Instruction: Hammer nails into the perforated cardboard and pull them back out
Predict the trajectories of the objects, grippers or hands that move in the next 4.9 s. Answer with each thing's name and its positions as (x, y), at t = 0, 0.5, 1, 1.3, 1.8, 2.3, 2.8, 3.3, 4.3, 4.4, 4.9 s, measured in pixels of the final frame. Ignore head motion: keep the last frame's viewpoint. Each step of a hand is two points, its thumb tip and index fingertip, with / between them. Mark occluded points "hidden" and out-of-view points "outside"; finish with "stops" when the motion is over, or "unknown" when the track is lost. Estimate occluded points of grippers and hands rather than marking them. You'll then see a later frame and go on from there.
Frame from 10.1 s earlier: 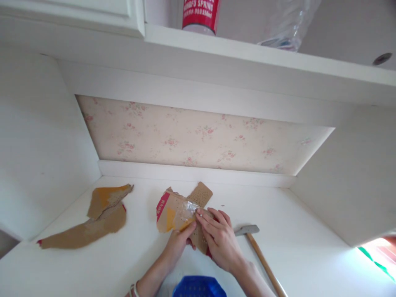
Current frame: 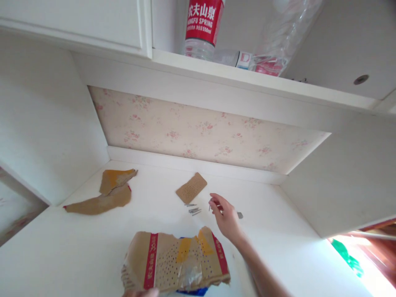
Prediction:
small steel nail: (210, 207) (222, 262) (224, 272) (216, 251) (210, 248) (208, 247) (208, 245) (218, 247) (209, 246) (209, 246) (212, 244)
right hand: (211, 203)/(208, 199) (225, 255)/(219, 253) (228, 263)/(222, 261) (225, 254)/(219, 252) (218, 252)/(211, 249) (215, 250)/(207, 247) (216, 250)/(210, 242) (225, 251)/(222, 248) (216, 248)/(209, 248) stops

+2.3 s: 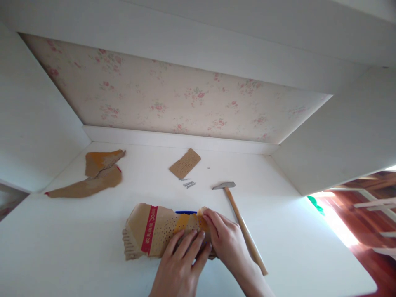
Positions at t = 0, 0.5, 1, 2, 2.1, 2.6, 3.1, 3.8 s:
small steel nail: (202, 215) (202, 214) (211, 214) (203, 214) (203, 214) (206, 213) (204, 216) (203, 214)
left hand: (204, 259)/(211, 245) (205, 258)/(211, 245) (202, 259)/(211, 246) (210, 259)/(211, 245) (210, 259)/(211, 246) (204, 214)/(209, 211) (202, 213)/(206, 215) (202, 214)/(206, 215)
right hand: (208, 217)/(201, 216) (209, 217)/(204, 211) (218, 217)/(215, 214) (209, 215)/(203, 216) (209, 215)/(203, 216) (210, 217)/(200, 216) (236, 215)/(234, 209) (240, 222)/(239, 225)

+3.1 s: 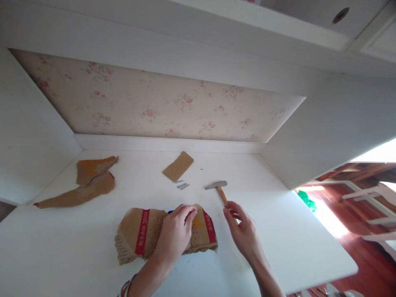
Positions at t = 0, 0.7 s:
right hand: (226, 211)/(225, 206) (232, 218)/(231, 222)

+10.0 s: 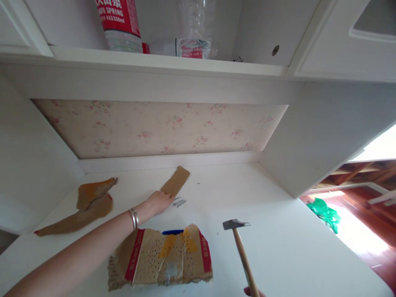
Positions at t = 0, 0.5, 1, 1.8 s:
small steel nail: (174, 198) (167, 202) (188, 230) (191, 237)
left hand: (168, 201)/(171, 202) (168, 203)/(169, 204) (187, 232)/(189, 232) (189, 237)/(192, 234)

